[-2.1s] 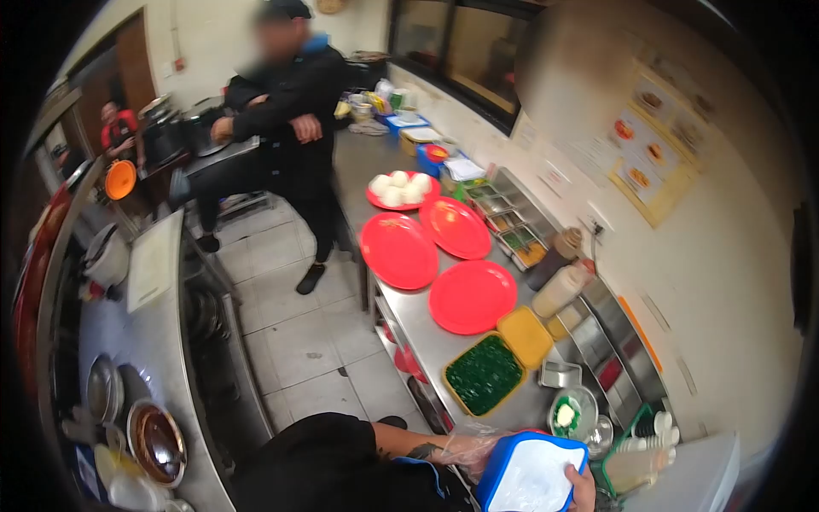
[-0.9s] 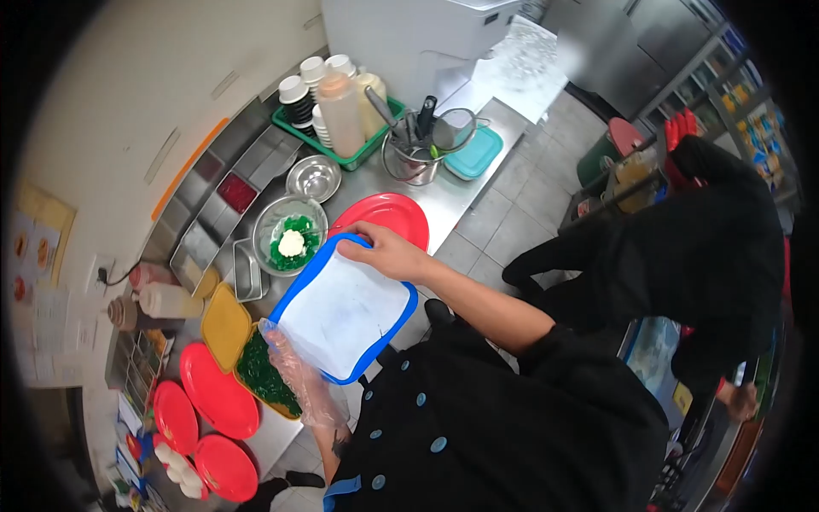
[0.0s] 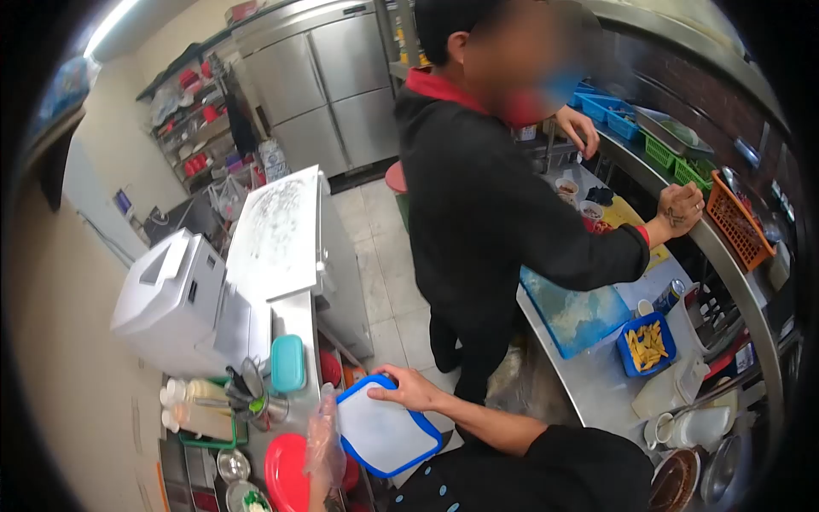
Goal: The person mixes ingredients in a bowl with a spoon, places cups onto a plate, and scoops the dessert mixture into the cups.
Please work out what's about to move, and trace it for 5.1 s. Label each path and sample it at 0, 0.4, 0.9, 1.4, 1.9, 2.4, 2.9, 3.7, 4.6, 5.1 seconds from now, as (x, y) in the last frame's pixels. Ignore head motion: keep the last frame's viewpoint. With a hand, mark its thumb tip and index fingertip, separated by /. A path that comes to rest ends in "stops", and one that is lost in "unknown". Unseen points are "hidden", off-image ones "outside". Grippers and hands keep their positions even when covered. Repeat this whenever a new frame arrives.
blue container with white lid: (385, 426) (421, 375) (354, 324) (304, 270) (283, 266) stops
steel mixing bowl with green jelly and cream: (248, 500) (248, 500) (248, 500) (248, 500) (248, 500) (248, 500) (248, 500) (247, 510) outside outside
left hand: (332, 398)/(336, 395) (379, 340)/(375, 347) (304, 307)/(302, 319) (290, 269)/(264, 274) (276, 274)/(260, 286) (289, 370)/(288, 371) outside outside outside outside
right hand: (372, 393)/(376, 373) (408, 324)/(411, 322) (351, 287)/(353, 289) (306, 240)/(306, 257) (280, 242)/(288, 241) (250, 239)/(257, 250) (258, 480)/(246, 480) (238, 496)/(237, 501) outside outside

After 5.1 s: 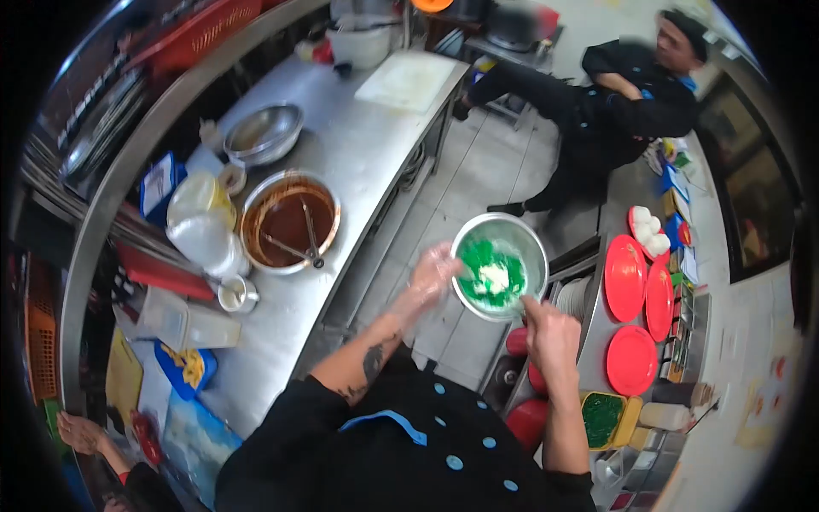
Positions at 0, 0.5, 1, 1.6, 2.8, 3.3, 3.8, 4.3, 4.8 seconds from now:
steel mixing bowl with green jelly and cream: (498, 266) (386, 178) (374, 154) (361, 166) (350, 174) (371, 140) (369, 156) (411, 188) (533, 260)
metal spoon: (511, 296) (413, 190) (393, 137) (386, 138) (372, 153) (396, 124) (383, 151) (425, 196) (548, 267)
left hand: (459, 270)/(469, 255) (366, 196)/(365, 188) (370, 167)/(359, 161) (360, 186)/(344, 179) (333, 203)/(328, 193) (355, 158)/(353, 153) (344, 172)/(346, 164) (378, 192)/(385, 183) (491, 265)/(501, 254)
right hand: (536, 317)/(529, 298) (437, 190)/(432, 188) (412, 130)/(403, 132) (400, 126)/(392, 131) (399, 133)/(386, 134) (415, 106)/(404, 104) (407, 142)/(397, 138) (450, 199)/(443, 189) (573, 264)/(573, 260)

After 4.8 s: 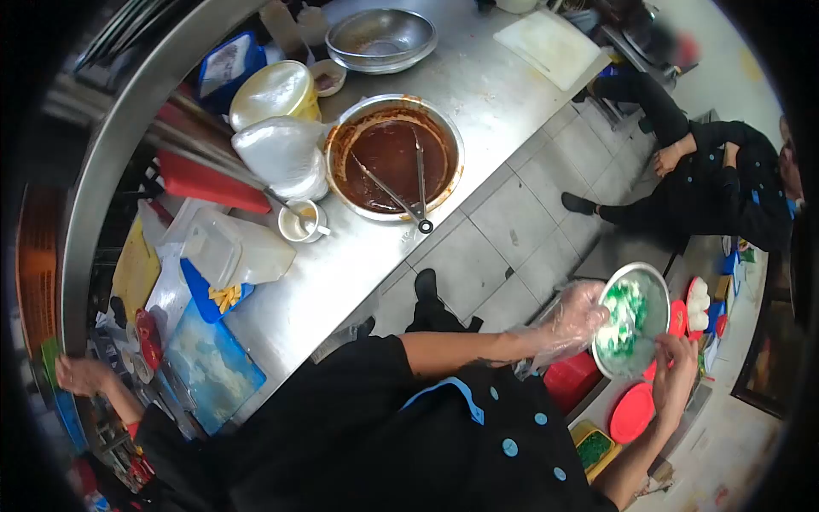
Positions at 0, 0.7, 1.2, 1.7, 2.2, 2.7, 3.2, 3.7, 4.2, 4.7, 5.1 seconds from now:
steel mixing bowl with green jelly and cream: (631, 320) (597, 397) (603, 383) (595, 365) (595, 357) (599, 392) (594, 415) (591, 419) (589, 421) (587, 406) (589, 400)
metal spoon: (644, 339) (609, 420) (617, 397) (611, 378) (611, 395) (610, 411) (602, 432) stops
left hand: (603, 314)/(615, 307) (571, 389)/(581, 381) (578, 371)/(585, 369) (575, 352)/(586, 351) (574, 343)/(586, 338) (577, 373)/(584, 371) (578, 395)/(585, 394) (575, 402)/(585, 399) (573, 403)/(586, 398) (570, 388)/(585, 379) (570, 381)/(582, 375)
right hand: (663, 350)/(664, 346) (623, 428)/(624, 425) (623, 414)/(625, 408) (612, 399)/(614, 392) (614, 402)/(618, 392) (604, 432)/(609, 426) (598, 450)/(602, 444) (595, 453)/(599, 445) (614, 448)/(619, 442) (598, 449)/(605, 440) (598, 452)/(605, 445)

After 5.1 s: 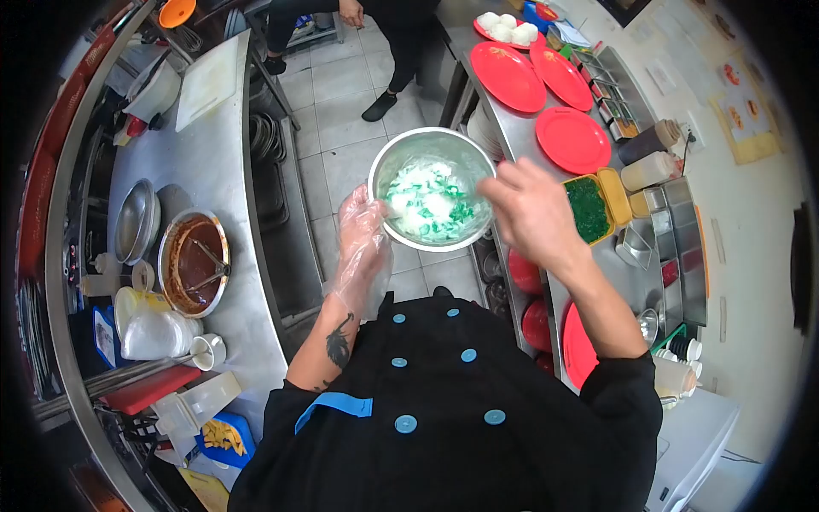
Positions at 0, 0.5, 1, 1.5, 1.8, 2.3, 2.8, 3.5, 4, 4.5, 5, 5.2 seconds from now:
steel mixing bowl with green jelly and cream: (433, 189) (435, 191) (429, 192) (451, 204) (453, 205) (452, 207) (445, 197) (497, 272) (573, 306) (536, 233) (504, 125) (508, 114)
metal spoon: (468, 195) hidden hidden hidden (462, 194) (453, 175) hidden hidden (599, 324) (543, 273) (516, 167) (516, 152)
left hand: (385, 207)/(390, 190) (387, 210)/(392, 189) (388, 212)/(391, 195) (400, 213)/(409, 192) (400, 217)/(411, 191) (396, 216)/(407, 190) (393, 208)/(402, 180) (464, 251)/(476, 236) (554, 287)/(563, 275) (510, 220)/(514, 195) (471, 99)/(477, 88) (477, 87)/(484, 78)
right hand: (503, 203)/(493, 190) (489, 186)/(479, 175) (503, 194)/(498, 192) (506, 192)/(490, 181) (505, 196)/(490, 181) (505, 188)/(494, 174) (512, 182)/(503, 168) (537, 317)/(538, 304) (599, 346)/(599, 335) (626, 249)/(626, 245) (624, 212)/(631, 208) (616, 219)/(623, 215)

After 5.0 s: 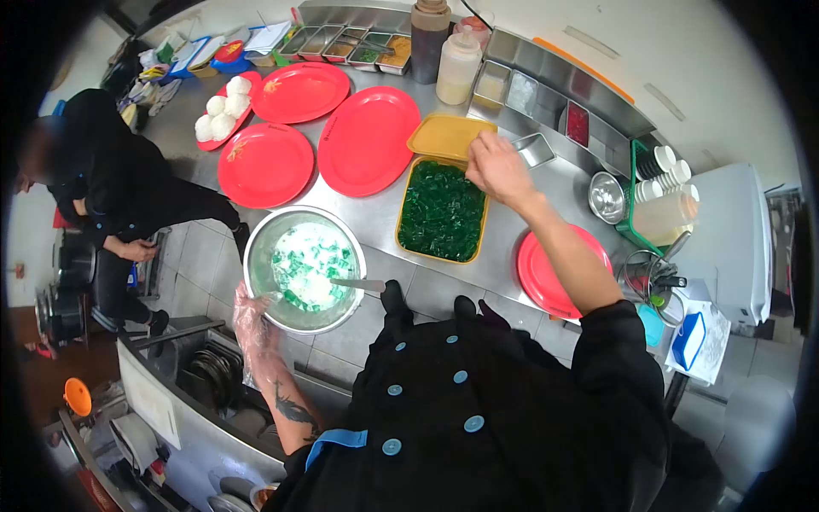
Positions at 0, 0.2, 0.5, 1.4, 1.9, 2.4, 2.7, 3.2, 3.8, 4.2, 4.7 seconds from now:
steel mixing bowl with green jelly and cream: (305, 269) (297, 245) (301, 241) (316, 261) (311, 262) (350, 242) (414, 228) (436, 224) (438, 233) stops
metal spoon: (352, 284) (339, 265) (343, 262) (364, 273) (356, 274) (390, 263) (450, 247) (460, 226) (481, 223) (457, 241) (460, 244)
yellow tub of green jelly: (443, 210) (443, 210) (443, 210) (443, 210) (441, 213) (448, 164) (455, 149) stops
yellow ice cream tub lid with printed label: (452, 137) (449, 147) (453, 149) (441, 206) (442, 207) (450, 159) (455, 145) stops
left hand: (265, 301)/(256, 273) (255, 272)/(251, 245) (257, 265)/(255, 239) (276, 297)/(267, 268) (273, 290)/(268, 265) (310, 254)/(312, 237) (379, 236)/(384, 223) (404, 237)/(408, 224) (406, 248)/(408, 235) (404, 240)/(405, 229) (405, 241)/(405, 230)
right hand: (476, 167)/(477, 154) (477, 181)/(477, 170) (477, 185)/(476, 173) (479, 162)/(478, 158) (439, 216)/(442, 188) (430, 203)/(424, 167) (455, 208)/(469, 186) (469, 212)/(461, 220) (485, 225)/(474, 229) (473, 232)/(463, 235) (476, 240)/(469, 237)

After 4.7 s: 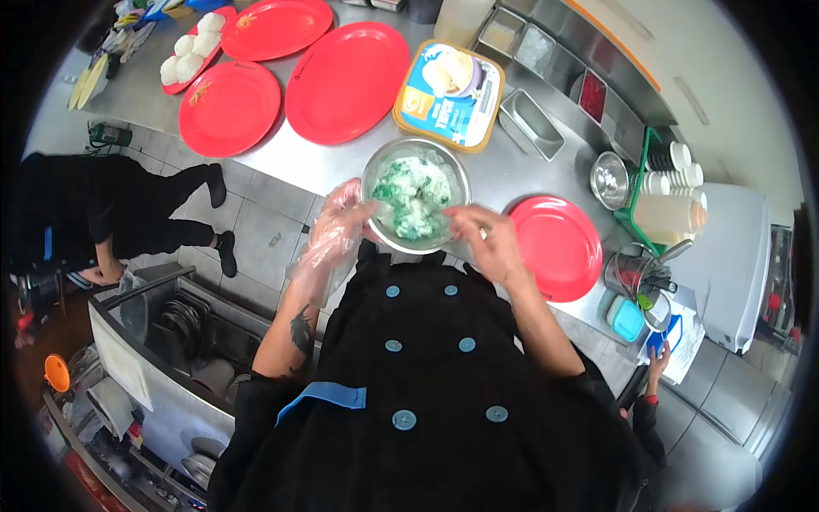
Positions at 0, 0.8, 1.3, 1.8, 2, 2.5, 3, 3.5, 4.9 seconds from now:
metal spoon: (442, 214) (428, 226) (430, 206) (416, 208) (411, 197) (443, 163) (442, 173) (408, 208) (405, 198)
left hand: (376, 203)/(377, 190) (378, 198)/(379, 196) (375, 202)/(376, 197) (364, 197)/(362, 189) (368, 199)/(367, 190) (364, 197)/(352, 179) (365, 196)/(361, 186) (366, 196)/(357, 184) (375, 205)/(375, 198)
right hand: (461, 211)/(453, 205) (446, 234)/(438, 222) (448, 228)/(442, 216) (438, 220)/(431, 211) (438, 206)/(431, 200) (452, 180)/(443, 172) (459, 193)/(448, 183) (436, 225)/(427, 211) (432, 202)/(424, 196)

